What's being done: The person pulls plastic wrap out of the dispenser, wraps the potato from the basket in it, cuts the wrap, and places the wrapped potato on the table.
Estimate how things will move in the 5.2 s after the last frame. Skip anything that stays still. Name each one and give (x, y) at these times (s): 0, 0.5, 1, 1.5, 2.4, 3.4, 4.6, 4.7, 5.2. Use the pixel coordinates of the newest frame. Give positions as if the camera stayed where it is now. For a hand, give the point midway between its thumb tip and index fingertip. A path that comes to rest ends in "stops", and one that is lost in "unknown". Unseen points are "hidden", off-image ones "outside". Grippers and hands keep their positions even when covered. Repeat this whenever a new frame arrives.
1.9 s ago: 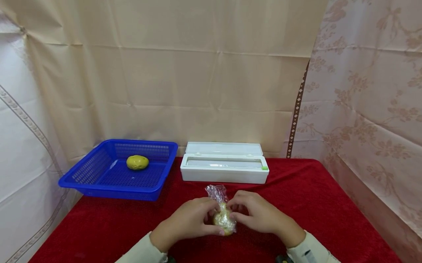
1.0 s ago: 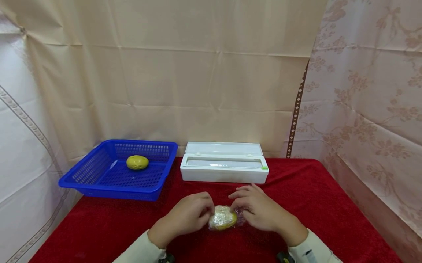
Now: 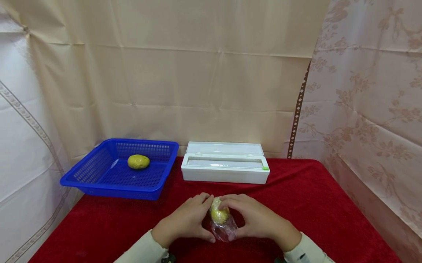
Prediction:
yellow potato in plastic wrap: (220, 211) (220, 213) (221, 217) (222, 221) (220, 220) (220, 214) (222, 213) (222, 213) (223, 218)
left hand: (216, 216) (221, 215) (222, 211) (224, 215) (218, 213) (216, 221) (216, 202) (215, 201) (219, 209)
right hand: (224, 224) (223, 223) (224, 218) (228, 218) (226, 220) (224, 217) (227, 205) (226, 207) (227, 211)

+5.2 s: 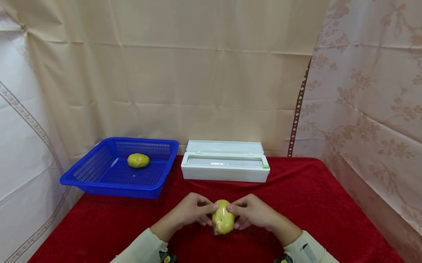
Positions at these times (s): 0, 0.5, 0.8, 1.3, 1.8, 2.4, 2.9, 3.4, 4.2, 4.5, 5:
yellow potato in plastic wrap: (223, 217) (224, 217) (225, 218) (234, 213) (259, 204) (283, 196) (295, 198) (299, 200) stops
left hand: (218, 208) (217, 207) (220, 212) (229, 209) (252, 199) (274, 194) (283, 196) (289, 200) (270, 197) (244, 188) (200, 159)
right hand: (227, 209) (229, 207) (229, 211) (237, 206) (260, 196) (284, 190) (297, 191) (302, 194) (305, 191) (301, 186) (270, 163)

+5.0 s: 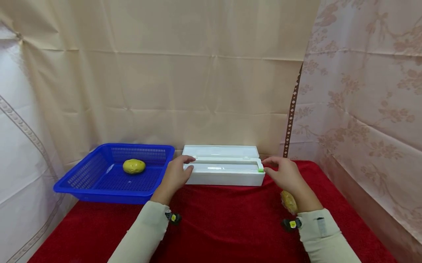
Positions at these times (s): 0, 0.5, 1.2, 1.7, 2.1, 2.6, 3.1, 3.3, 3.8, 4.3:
left hand: (195, 163) (192, 165) (191, 169) (191, 167) (191, 167) (190, 168) (190, 165) (189, 165) (187, 164) (185, 161)
right hand: (265, 167) (253, 165) (251, 170) (251, 169) (251, 167) (251, 166) (252, 166) (254, 164) (256, 164) (258, 161)

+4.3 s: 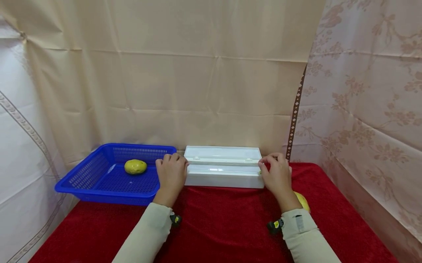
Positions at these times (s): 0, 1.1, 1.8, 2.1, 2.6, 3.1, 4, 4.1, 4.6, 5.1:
clear plastic wrap sheet: (224, 165) (223, 162) (223, 161) (224, 161) (224, 160) (224, 158) (225, 156) stops
left hand: (187, 162) (184, 156) (184, 154) (184, 153) (182, 152) (181, 151) (176, 145) (176, 145) (173, 144) (170, 143)
right hand: (261, 163) (266, 157) (266, 158) (267, 158) (269, 154) (272, 152) (278, 150) (279, 149) (283, 149) (288, 149)

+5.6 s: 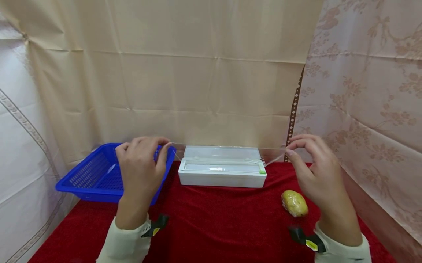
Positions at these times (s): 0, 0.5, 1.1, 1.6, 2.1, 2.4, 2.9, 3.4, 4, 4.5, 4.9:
clear plastic wrap sheet: (226, 156) (225, 159) (221, 166) (223, 178) (225, 201) (225, 212) (225, 218) (222, 220) stops
left hand: (168, 142) (166, 146) (162, 149) (166, 161) (170, 212) (173, 239) (178, 251) (179, 259) (184, 220) (181, 214) (181, 216)
right hand: (288, 151) (288, 156) (275, 172) (281, 202) (292, 232) (289, 249) (278, 260) (274, 260) (260, 225) (260, 220) (260, 215)

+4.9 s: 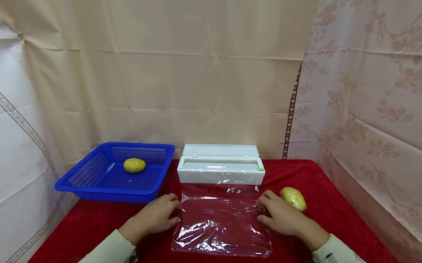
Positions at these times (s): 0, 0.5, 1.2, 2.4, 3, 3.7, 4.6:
yellow potato: (134, 165) (134, 165) (134, 165) (134, 165) (138, 164) (140, 166) (143, 157)
left hand: (180, 214) (182, 204) (162, 153) (128, 151) (133, 162) (134, 166) (139, 156)
right hand: (258, 212) (254, 205) stops

